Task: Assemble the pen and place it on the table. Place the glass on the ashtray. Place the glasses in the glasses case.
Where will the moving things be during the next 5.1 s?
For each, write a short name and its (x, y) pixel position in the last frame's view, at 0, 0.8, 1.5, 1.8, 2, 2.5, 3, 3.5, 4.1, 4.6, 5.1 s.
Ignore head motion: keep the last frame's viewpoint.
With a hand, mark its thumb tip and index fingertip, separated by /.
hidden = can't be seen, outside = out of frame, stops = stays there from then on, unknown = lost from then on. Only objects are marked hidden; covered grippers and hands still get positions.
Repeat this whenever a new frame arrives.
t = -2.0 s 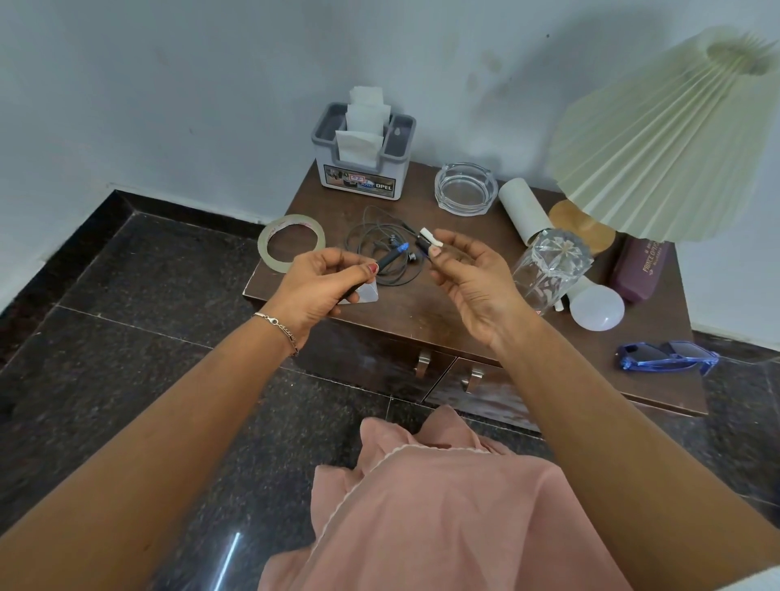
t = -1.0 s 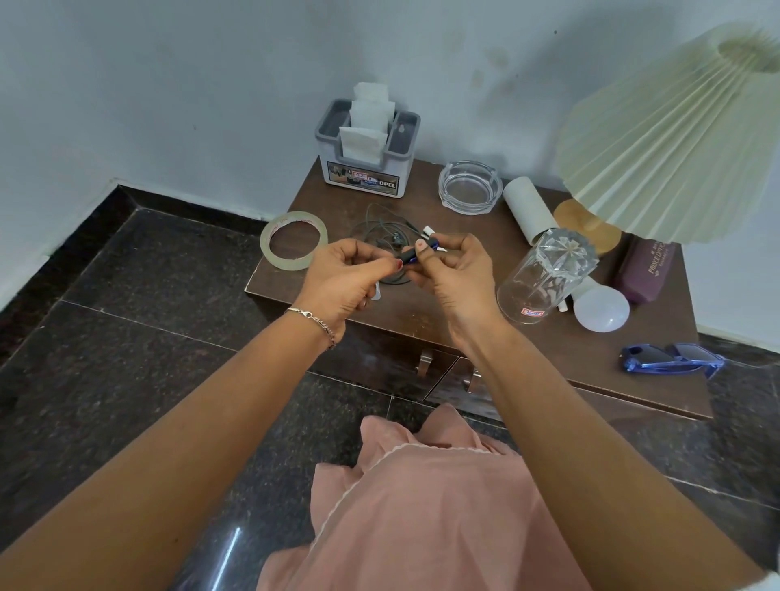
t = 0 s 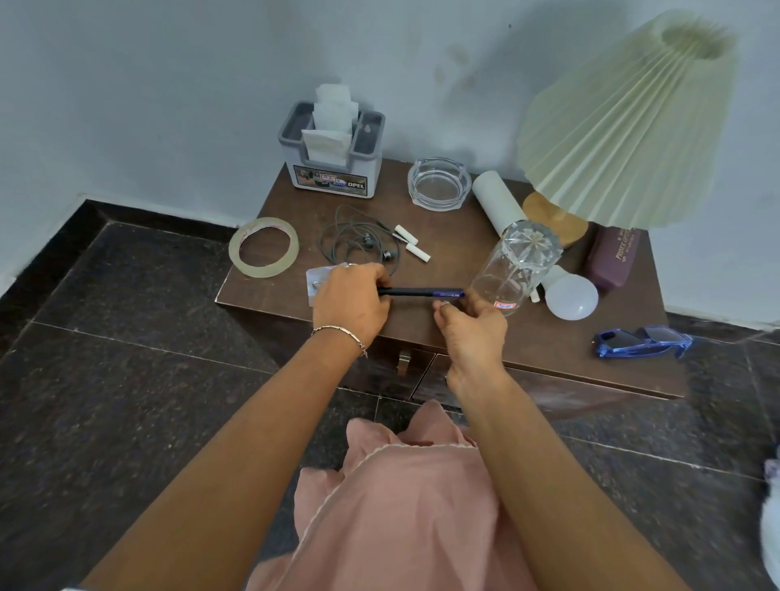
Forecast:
black pen cap: (448, 294) hidden hidden (436, 278) stops
clear drinking glass: (516, 266) (527, 260) (501, 225) (467, 161) (448, 133) (454, 123) (451, 133) (447, 151) stops
left hand: (386, 288)/(388, 276) (529, 292)/(516, 217) (527, 255)/(484, 181) (486, 200)/(430, 144) (456, 182)/(417, 135) (451, 188)/(430, 135) (434, 203)/(405, 144) (429, 207)/(406, 157) (426, 219)/(417, 171) (530, 281)/(527, 246) (649, 349)/(645, 316)
right hand: (435, 306)/(453, 289) (517, 294)/(543, 276) (521, 241)/(470, 254) (464, 149)/(445, 165) (420, 146)/(448, 137) (423, 138)/(468, 105) (426, 142)/(463, 117) (424, 160)/(462, 133) (435, 198)/(460, 171) (574, 302)/(586, 272) (691, 365)/(712, 326)

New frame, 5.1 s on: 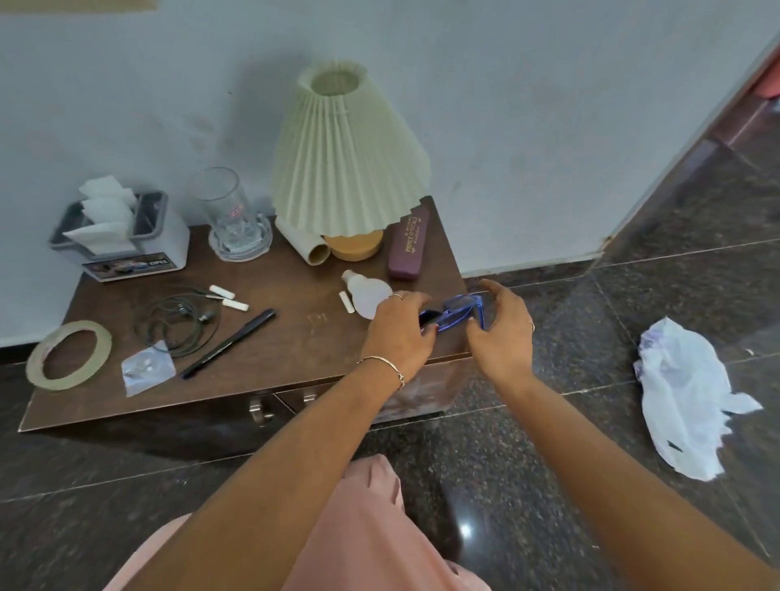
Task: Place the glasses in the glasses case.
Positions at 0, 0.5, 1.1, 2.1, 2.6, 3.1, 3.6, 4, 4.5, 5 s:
maroon glasses case: (408, 240) (409, 242) (417, 232) (277, 327) (250, 341) (258, 339) (251, 331) (256, 325) (277, 327) (303, 318)
blue-framed glasses: (452, 314) (444, 320) (434, 320) (445, 315) stops
left hand: (435, 322)/(428, 294) (441, 316)/(431, 301) (429, 310)/(419, 282) (245, 327)/(279, 305) (219, 351)/(246, 324) (228, 347)/(256, 323) (241, 319)/(255, 306) (251, 316)/(257, 300) (232, 320)/(241, 324) (265, 326)/(258, 308)
right hand: (475, 322)/(481, 284) (408, 249)/(423, 227) (407, 246)/(427, 231) (252, 352)/(286, 336) (223, 375)/(264, 348) (219, 371)/(262, 337) (238, 387)/(238, 323) (255, 347)/(258, 304) (317, 343)/(318, 315) (329, 346)/(329, 318)

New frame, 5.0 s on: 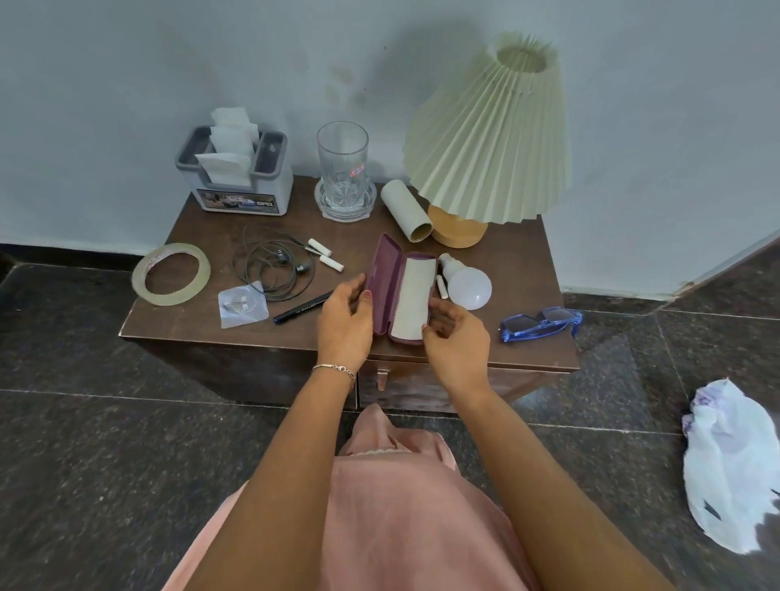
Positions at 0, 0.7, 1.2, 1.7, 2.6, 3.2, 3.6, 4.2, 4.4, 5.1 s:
blue-framed glasses: (540, 325) (549, 329) (545, 320) (588, 301) (432, 279) (414, 290) (405, 299) hidden hidden hidden
left hand: (369, 292)/(362, 272) (510, 360)/(520, 312) (524, 335)/(537, 307) (578, 330)/(581, 298) (405, 342)/(371, 297) (377, 305)/(349, 281) (366, 309)/(345, 284) (387, 303)/(394, 287) (392, 317)/(383, 283) (394, 314)/(380, 285)
right hand: (426, 327)/(429, 299) (568, 339)/(582, 318) (572, 323)/(573, 326) (627, 278)/(637, 286) (448, 256)/(449, 258) (418, 257)/(429, 262) (403, 266)/(414, 269) (416, 276)/(404, 296) (400, 300)/(411, 291) (403, 299)/(419, 270)

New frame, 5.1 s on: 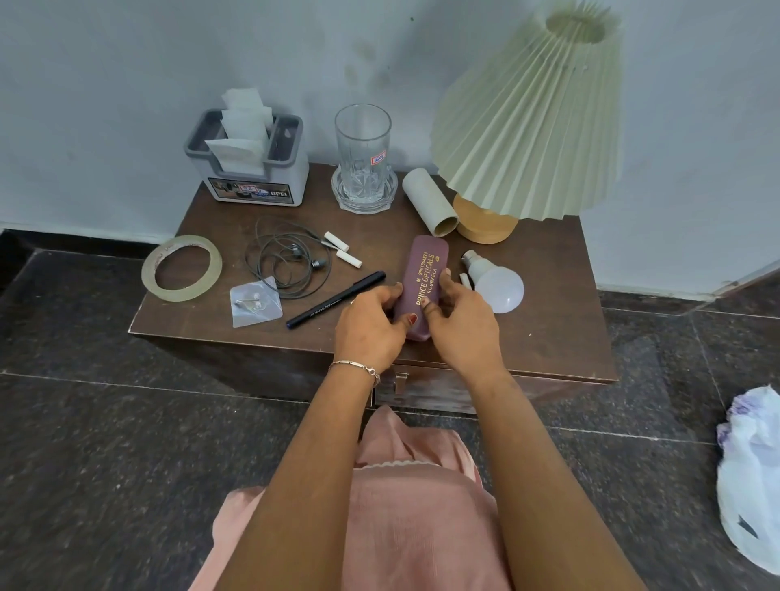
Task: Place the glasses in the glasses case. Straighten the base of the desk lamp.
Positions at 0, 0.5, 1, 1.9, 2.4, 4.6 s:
maroon glasses case: (420, 285) (417, 283) (404, 278) stops
desk lamp with pleated shade: (526, 128) (526, 128) (526, 128) (526, 128) (526, 128) (562, 137)
white light bulb: (496, 285) (496, 285) (496, 285) (496, 285) hidden (502, 258)
left hand: (416, 316)/(400, 284) (412, 319)/(397, 286) (398, 315)/(388, 283) (279, 300)/(265, 279) (336, 276)/(324, 255) (510, 274)/(496, 230)
right hand: (425, 300)/(442, 269) (419, 302)/(436, 269) (422, 298)/(427, 261) (313, 273)/(298, 266) (443, 252)/(435, 237) (537, 226)/(553, 222)

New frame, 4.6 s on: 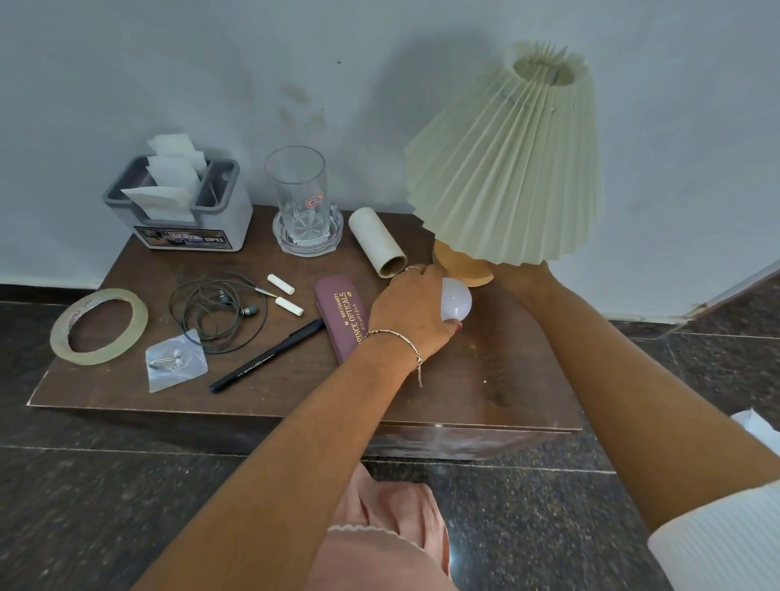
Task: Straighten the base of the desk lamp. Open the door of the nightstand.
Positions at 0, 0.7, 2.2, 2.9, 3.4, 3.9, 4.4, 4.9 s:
desk lamp with pleated shade: (502, 173) (477, 227) stops
white light bulb: (451, 299) (424, 307) stops
brown cabinet door with metal handle: (445, 442) (445, 442) (446, 448) (487, 520) (546, 527) (541, 530) (550, 521) (550, 521)
left hand: (460, 316)/(444, 269) (365, 344)/(350, 298) (299, 504)/(314, 438) outside outside outside (352, 572)/(330, 475) (248, 506)/(229, 433)
right hand: (487, 263)/(500, 260) (459, 347)/(460, 332) (326, 508)/(350, 468) outside outside outside (393, 555)/(419, 482) (296, 452)/(310, 426)

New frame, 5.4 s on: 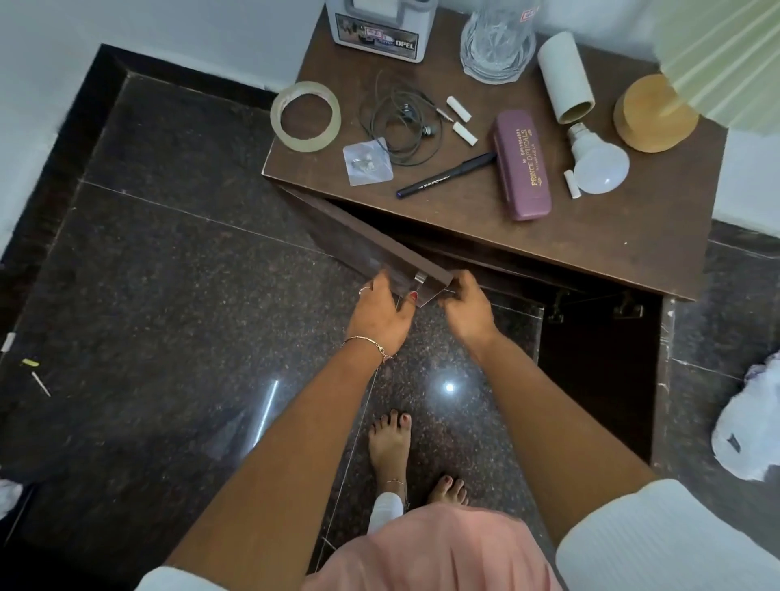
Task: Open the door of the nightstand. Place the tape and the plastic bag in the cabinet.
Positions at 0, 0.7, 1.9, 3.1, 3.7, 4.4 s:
brown cabinet door with metal handle: (362, 244) (331, 267) (255, 259) (257, 147) stops
roll of clear tape: (306, 116) (306, 116) (306, 116) (306, 116) (308, 142) (319, 176)
small clear plastic bag: (367, 162) (367, 162) (367, 162) (367, 162) (365, 165) (375, 178)
left hand: (414, 296)/(392, 276) (356, 331)/(342, 321) (193, 332)/(192, 303) (313, 194)/(300, 141) (305, 185)/(307, 145) (300, 180)/(297, 179)
right hand: (441, 301)/(439, 276) (395, 340)/(391, 347) (196, 350)/(200, 366) (356, 202)/(359, 160) (366, 200)/(366, 157) (400, 186)/(398, 185)

